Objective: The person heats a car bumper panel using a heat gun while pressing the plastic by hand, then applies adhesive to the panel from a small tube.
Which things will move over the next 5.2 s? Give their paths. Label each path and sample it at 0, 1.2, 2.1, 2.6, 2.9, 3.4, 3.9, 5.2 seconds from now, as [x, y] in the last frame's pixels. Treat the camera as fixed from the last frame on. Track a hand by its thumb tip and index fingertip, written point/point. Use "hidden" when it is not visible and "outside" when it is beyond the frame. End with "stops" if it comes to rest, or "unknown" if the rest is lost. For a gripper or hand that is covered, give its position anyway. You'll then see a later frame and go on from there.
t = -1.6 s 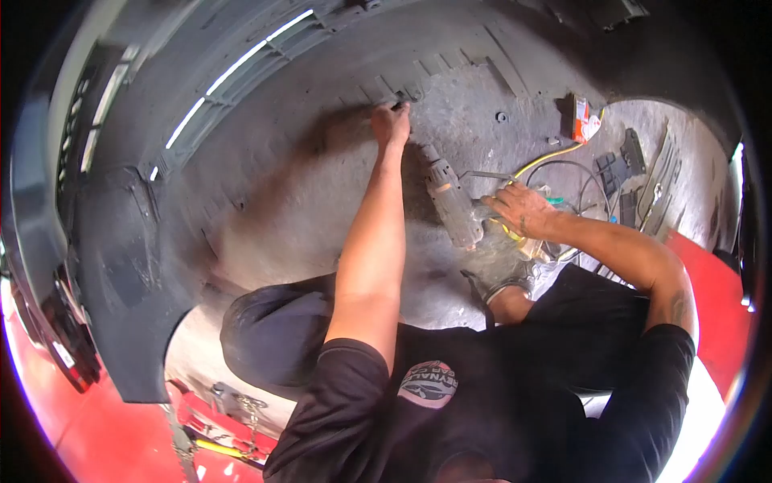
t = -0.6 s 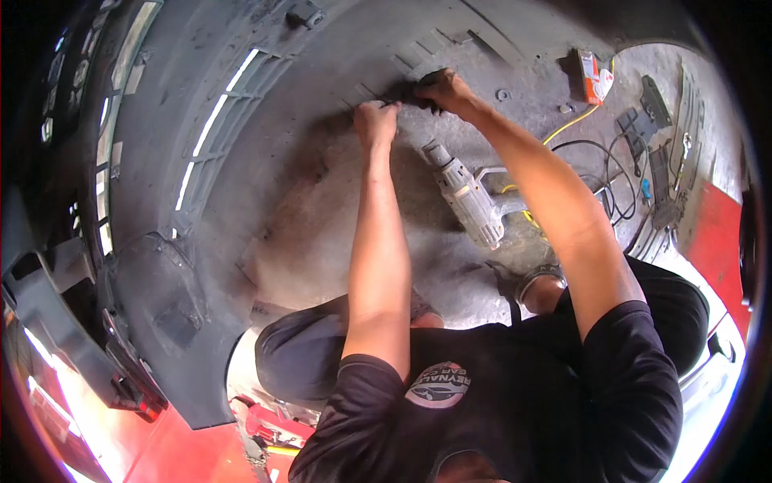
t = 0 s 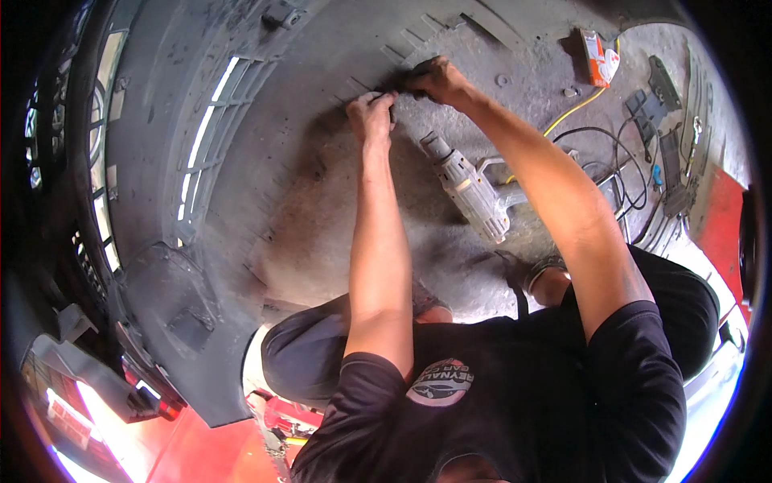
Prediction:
grey heat gun: [470, 192] [470, 192] [470, 192] [470, 192] [470, 192] [470, 192] [470, 192] [338, 192]
left hand: [392, 94]/[391, 96] [388, 88]/[383, 75] [388, 103]/[388, 96] [389, 90]/[394, 100] [389, 99]/[397, 99] [387, 102]/[391, 101] [385, 98]/[387, 111] [308, 190]/[307, 180]
right hand: [415, 87]/[406, 87] [416, 91]/[409, 86] [406, 90]/[400, 88] [406, 85]/[406, 90] [401, 85]/[409, 88] [408, 87]/[409, 86] [459, 123]/[459, 114] [370, 234]/[372, 208]

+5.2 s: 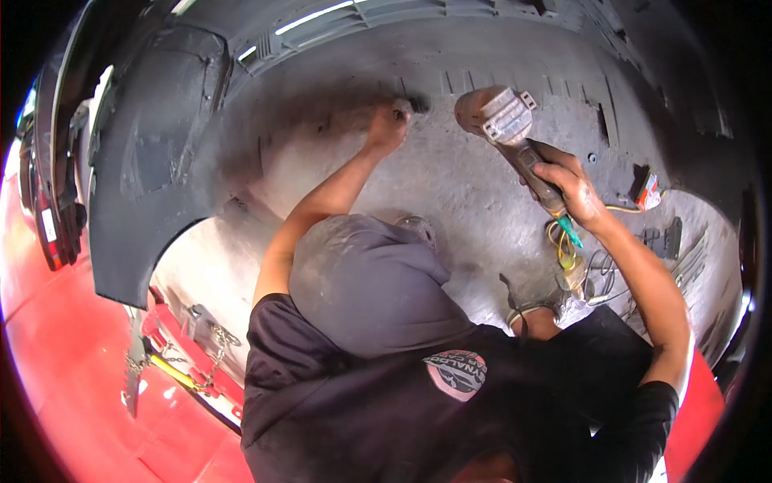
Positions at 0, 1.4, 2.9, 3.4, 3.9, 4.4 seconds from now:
grey heat gun: [509, 126] [442, 99] stops
left hand: [404, 115]/[407, 107] [323, 61]/[317, 62] [332, 47]/[331, 54] [335, 49]/[329, 59] [336, 50]/[330, 52] [341, 48]/[335, 51]
right hand: [540, 167]/[522, 157] [469, 124]/[467, 132] [470, 120]/[469, 131] [474, 128]/[469, 129] [471, 121]/[468, 134] [475, 120]/[469, 128]

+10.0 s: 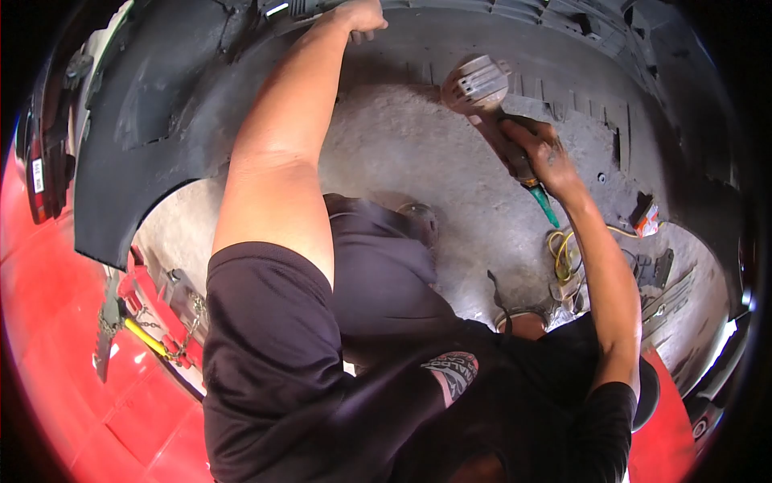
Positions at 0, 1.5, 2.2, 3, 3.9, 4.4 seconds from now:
grey heat gun: [481, 94] [490, 212] stops
left hand: [386, 23]/[374, 33] [433, 93]/[435, 91] [441, 100]/[442, 94] [434, 103]/[435, 97] [438, 89]/[434, 93] [461, 100]/[435, 99]
right hand: [513, 128]/[501, 128] [497, 136]/[488, 128] [464, 125]/[452, 104] [472, 125]/[462, 124] [474, 127]/[464, 111] [475, 124]/[462, 115]

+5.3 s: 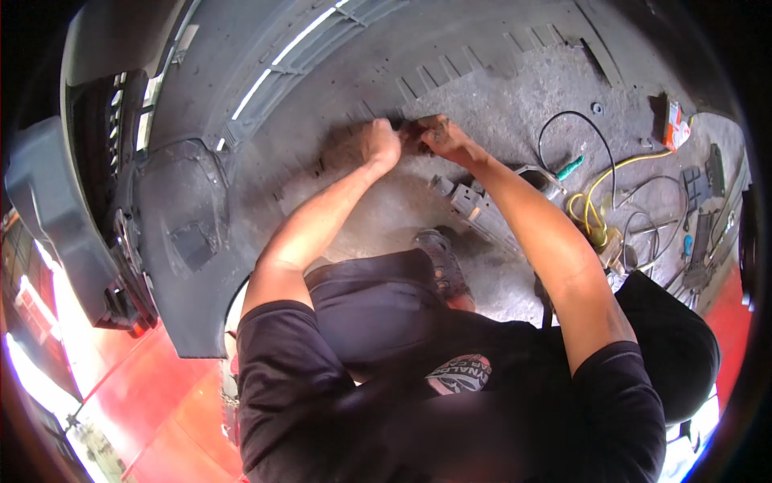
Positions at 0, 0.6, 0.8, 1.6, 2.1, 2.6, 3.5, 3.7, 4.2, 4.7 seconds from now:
grey heat gun: [480, 215] [480, 215] [480, 215] [480, 215] [398, 217] [285, 189] [282, 194] [284, 191] [280, 196] [278, 186]
left hand: [406, 130]/[391, 134] [407, 127]/[391, 134] [410, 126]/[392, 133] [345, 127]/[341, 133] [269, 162]/[275, 159] [248, 163]/[248, 163] [251, 165]/[249, 161] [251, 167]/[250, 163] [255, 170]/[255, 165] [261, 159]/[260, 157]
right hand: [427, 133]/[413, 130] [425, 134]/[417, 124] [451, 139]/[443, 128] [533, 211]/[515, 194] [425, 228]/[405, 202] [288, 215]/[307, 182] [288, 212]/[297, 196] [297, 207]/[299, 188] [295, 211]/[299, 196] [294, 196]/[293, 181]

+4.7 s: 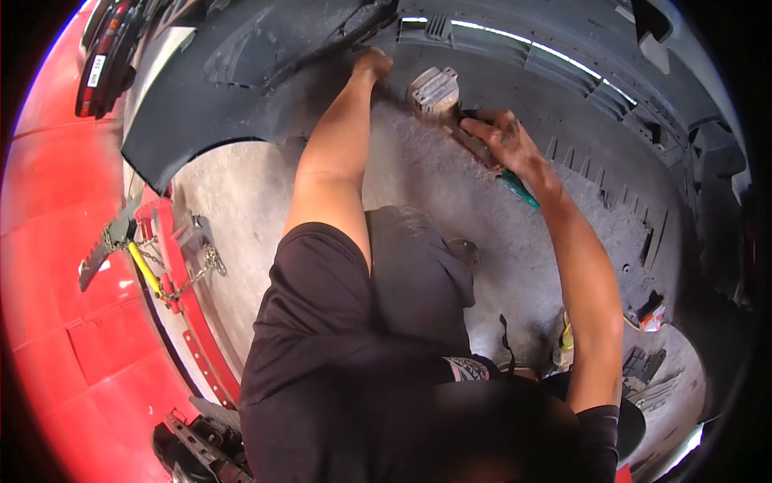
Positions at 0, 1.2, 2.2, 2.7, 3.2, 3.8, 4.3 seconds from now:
grey heat gun: [439, 101] [417, 103] stops
right hand: [479, 129]/[468, 115] [444, 118]/[448, 122] [446, 116]/[452, 118] stops

